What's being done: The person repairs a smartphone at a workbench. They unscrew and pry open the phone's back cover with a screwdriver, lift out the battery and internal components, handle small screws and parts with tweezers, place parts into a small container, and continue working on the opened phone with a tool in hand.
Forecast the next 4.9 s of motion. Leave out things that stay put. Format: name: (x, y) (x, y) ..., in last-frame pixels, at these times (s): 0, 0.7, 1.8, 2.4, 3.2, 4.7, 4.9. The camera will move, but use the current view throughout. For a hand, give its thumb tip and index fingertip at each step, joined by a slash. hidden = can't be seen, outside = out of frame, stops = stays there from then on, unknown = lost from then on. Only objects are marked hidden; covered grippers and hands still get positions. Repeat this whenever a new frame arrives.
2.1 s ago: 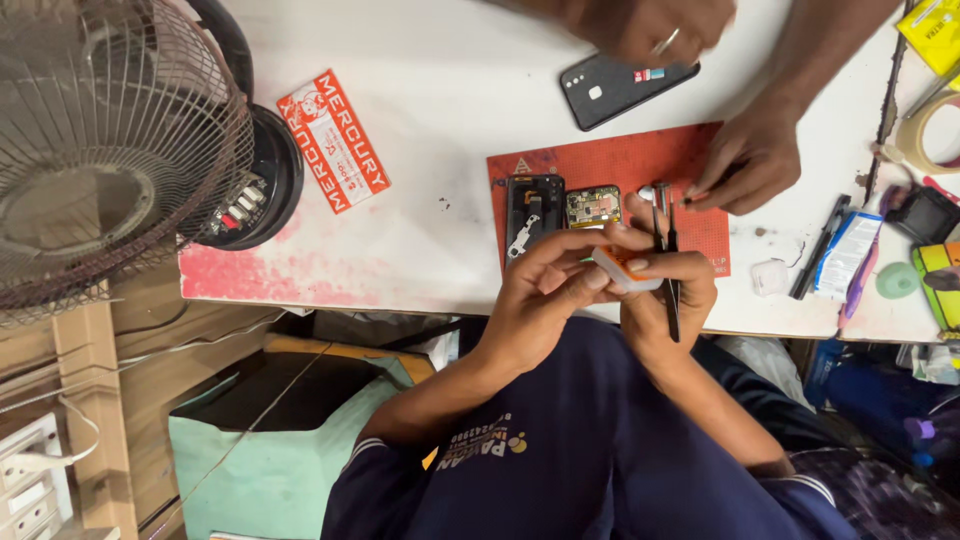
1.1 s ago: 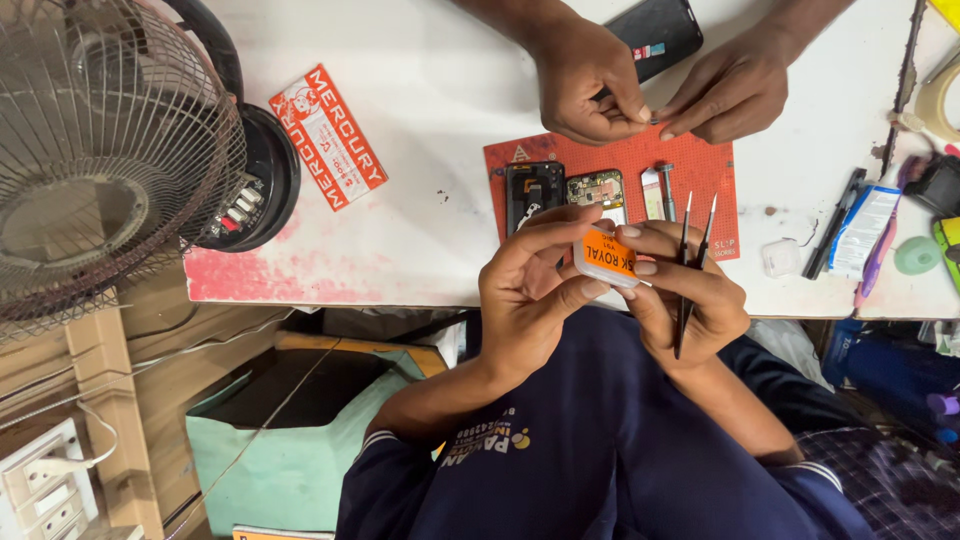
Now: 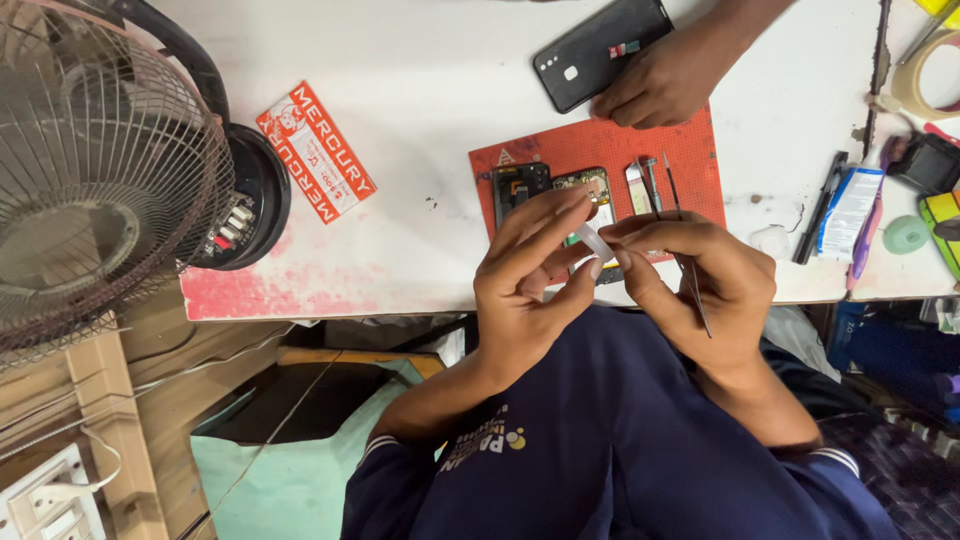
small clear plastic box with orange SK Royal label: (594, 243) (591, 231) (591, 240) (578, 242) (593, 247) (618, 234) (622, 225)
black tweezers: (689, 262) (675, 251) (654, 244) (654, 259) (710, 271) (683, 250) (695, 245)
tiny phone camera module: hidden hidden hidden hidden (607, 250) hidden (626, 237)
left hand: (597, 264)/(584, 201) (598, 253)/(606, 207) (596, 273)/(594, 209) (567, 270)/(564, 214) (568, 276)/(588, 203) (612, 276)/(622, 209) (621, 280)/(627, 209)
right hand: (627, 258)/(635, 239) (615, 255)/(631, 231) (601, 263)/(629, 234) (585, 284)/(615, 255) (655, 267)/(677, 260) (629, 244)/(657, 242) (644, 239)/(667, 229)

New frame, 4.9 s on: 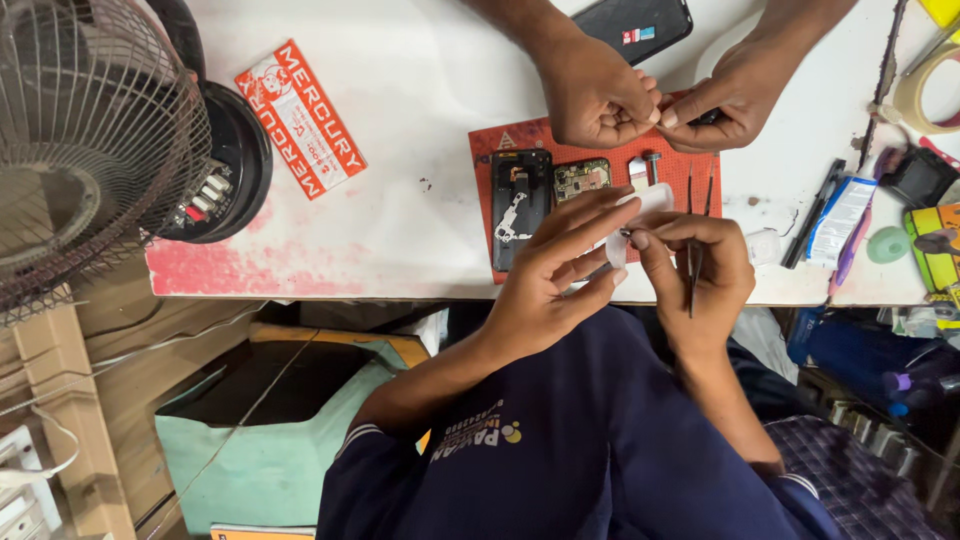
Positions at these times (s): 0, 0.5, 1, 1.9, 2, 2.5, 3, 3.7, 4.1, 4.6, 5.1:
small clear plastic box with orange SK Royal label: (630, 225) (626, 220) (610, 214) (487, 222) (472, 213) (447, 201) stops
black tweezers: (694, 247) (686, 244) (661, 264) (692, 259) (696, 253) (688, 218) (653, 153) (686, 228) (698, 272) (691, 277) (688, 270)
tiny phone camera module: (626, 234) (620, 230) (602, 251) (637, 244) (642, 242) (643, 205) (608, 172) (616, 218) (615, 258) (615, 264) (626, 266)
left hand: (620, 279)/(633, 208) (617, 271)/(625, 199) (597, 264)/(604, 200) (504, 233)/(475, 208) (486, 224)/(449, 204) (461, 224)/(455, 210) (462, 225)/(457, 203) (597, 232)/(604, 210) (595, 264)/(603, 244) (593, 270)/(603, 250) (514, 249)/(504, 228)
right hand: (643, 237)/(668, 229) (635, 236)/(658, 228) (611, 252)/(632, 244) (647, 254)/(668, 241) (651, 250)/(676, 239) (647, 213)/(671, 200) (614, 175)/(628, 163) (637, 226)/(668, 220) (631, 270)/(675, 265) (626, 277)/(671, 270) (631, 280)/(667, 265)

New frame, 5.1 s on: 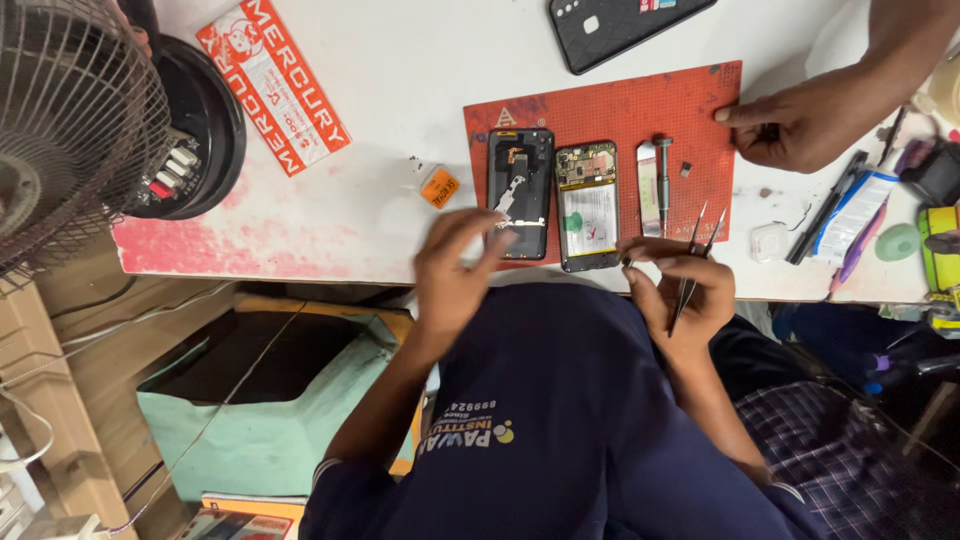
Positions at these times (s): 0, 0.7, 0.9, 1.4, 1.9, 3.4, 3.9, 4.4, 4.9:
small clear plastic box with orange SK Royal label: (438, 186) (481, 208) (523, 256) (545, 310) (534, 314) (569, 275) (576, 269) (572, 269) (556, 258)
black tweezers: (690, 270) (664, 270) (630, 292) (596, 297) (568, 299) (612, 292) (584, 280) (602, 297) (608, 291)
tiny phone camera module: (626, 261) (609, 252) (572, 270) (554, 298) hidden hidden hidden hidden hidden
left hand: (509, 236)/(499, 214) (478, 233)/(476, 195) (511, 287)/(519, 225) (526, 325)/(543, 282) (500, 323)/(518, 283) (537, 268)/(555, 240) (549, 275)/(559, 232) (550, 276)/(553, 240) (542, 262)/(547, 240)
right hand: (629, 275)/(668, 263) (614, 266)/(643, 249) (583, 280)/(603, 265) (559, 316)/(568, 298) (537, 320)/(544, 299) (570, 288)/(589, 277) (559, 282)/(569, 262) (575, 275)/(584, 267) (560, 272)/(574, 255)

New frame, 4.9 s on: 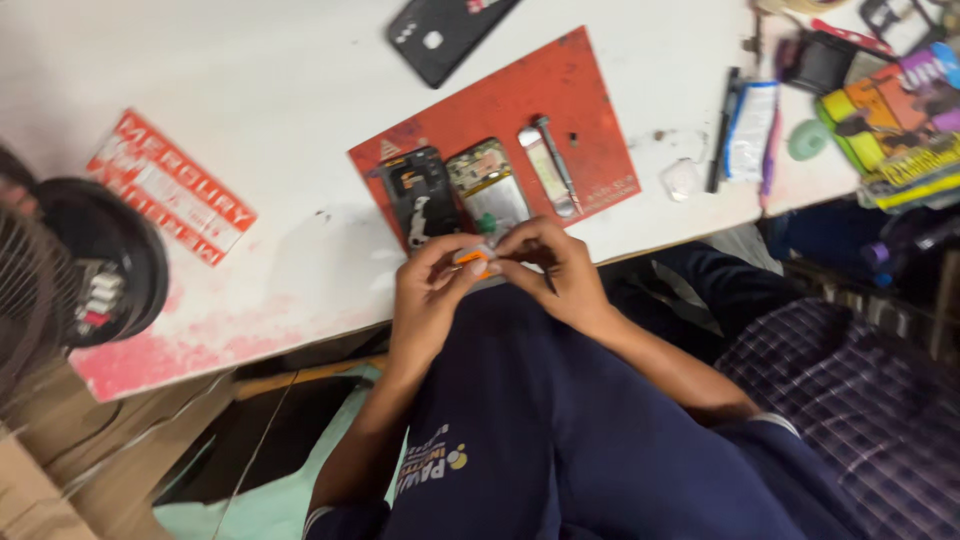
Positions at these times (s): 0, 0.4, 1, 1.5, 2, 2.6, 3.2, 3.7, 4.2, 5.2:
small clear plastic box with orange SK Royal label: (473, 258) (367, 255) (363, 252) stops
small clear plastic box with orange sticker: (681, 180) (672, 197) (595, 207) (500, 231) (500, 251) (517, 266) (508, 254) (506, 270) (505, 282) (505, 296)
black tweezers: (547, 270) (667, 229) (648, 216) (575, 217) (604, 256) (609, 259) (594, 236) (590, 229) (564, 261) (549, 249)
left hand: (478, 263)/(477, 242) (371, 254)/(360, 236) (410, 244)/(404, 219) (483, 237)/(487, 197) (473, 255)/(487, 217) (506, 296)/(505, 231) (517, 276)/(492, 239) (509, 273)/(516, 245) (514, 304)/(504, 254) (518, 317)/(501, 267)
right hand: (498, 267)/(505, 248) (640, 204)/(659, 188) (602, 232)/(625, 201) (519, 257)/(537, 220) (526, 281)/(574, 252) (536, 266)/(581, 255) (552, 250)/(571, 226) (544, 242)/(559, 224) (526, 282)/(533, 259) (533, 286)/(535, 259)

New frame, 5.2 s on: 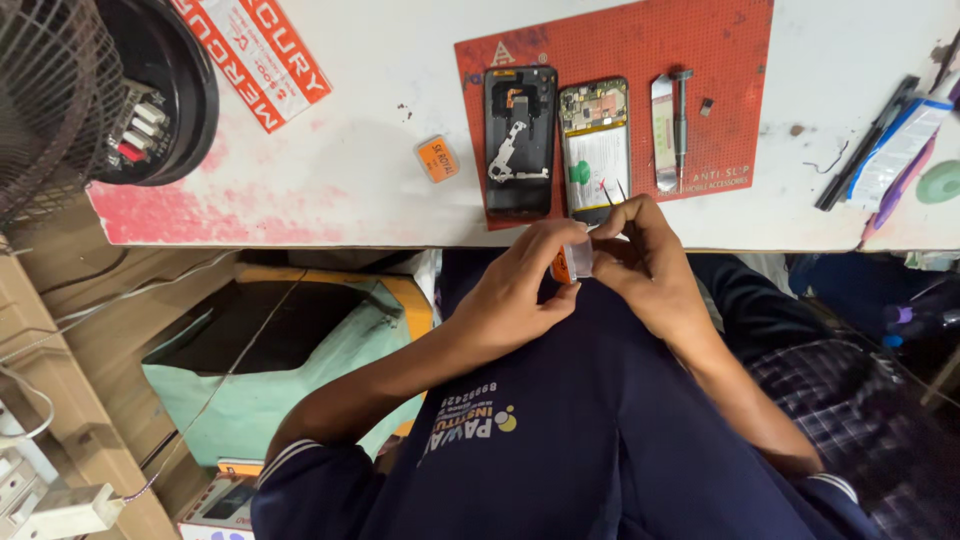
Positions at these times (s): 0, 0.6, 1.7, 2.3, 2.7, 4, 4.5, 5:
small clear plastic box with orange sticker: (571, 261) (567, 227) (541, 180) (463, 126) (404, 84) (413, 96) stops
black tweezers: (627, 225) (634, 237) (681, 194) (655, 72) (652, 68) (639, 90) (691, 127) (654, 183)
tiny phone camera module: hidden (599, 215) (623, 176) (610, 86) (609, 83) (602, 94) hidden hidden
left hand: (575, 286)/(582, 230) (565, 264)/(557, 192) (544, 208)/(540, 141) (452, 110)/(427, 62) (478, 122)/(457, 88) (520, 124)/(507, 94) (584, 93)/(586, 89) (590, 112)/(577, 88)
right hand: (595, 258)/(609, 231) (594, 232)/(612, 221) (624, 181)/(657, 176) (620, 90)/(635, 74) (617, 86)/(632, 72) (617, 100)/(618, 92) (645, 132)/(667, 131) (600, 204)/(644, 179)

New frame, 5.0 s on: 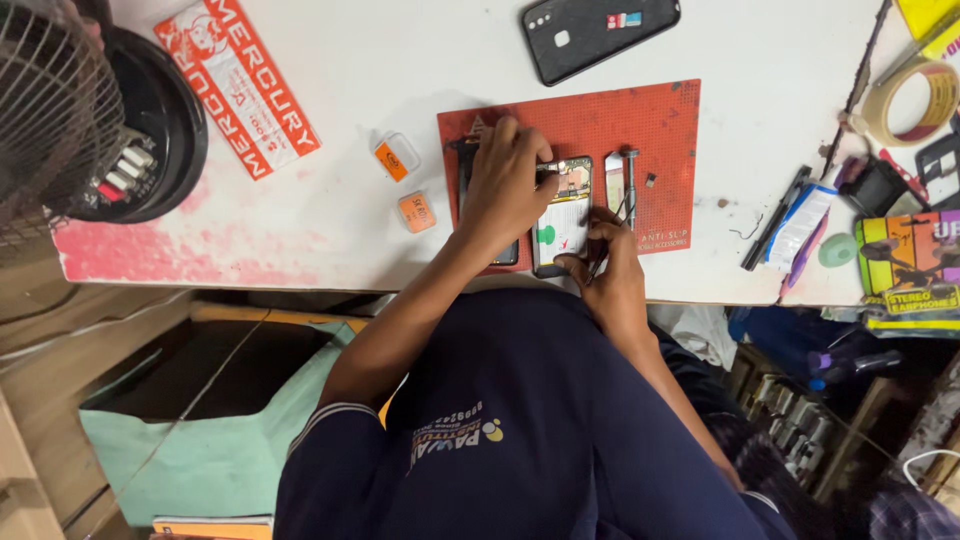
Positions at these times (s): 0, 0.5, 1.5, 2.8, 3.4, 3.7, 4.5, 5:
black tweezers: (607, 240) (632, 235) (620, 313) (662, 294) (663, 290) (668, 289) (666, 295) (657, 325)
opened smartphone body with battery and circuit board: (562, 218) (565, 235) (544, 302) (579, 325) (577, 325) (577, 325) (565, 323) (560, 327)
left hand: (552, 177)/(541, 156) (558, 182)/(570, 162) (525, 247)/(544, 231) (570, 314)/(582, 287) (569, 309)/(580, 282) (572, 308)/(583, 284) (571, 293)/(581, 271) (573, 290)/(580, 273)
right hand: (561, 256)/(598, 237) (583, 260)/(614, 245) (567, 331)/(601, 314) (591, 315)/(647, 290) (592, 309)/(646, 282) (596, 306)/(645, 286) (589, 297)/(646, 282) (586, 294)/(620, 317)

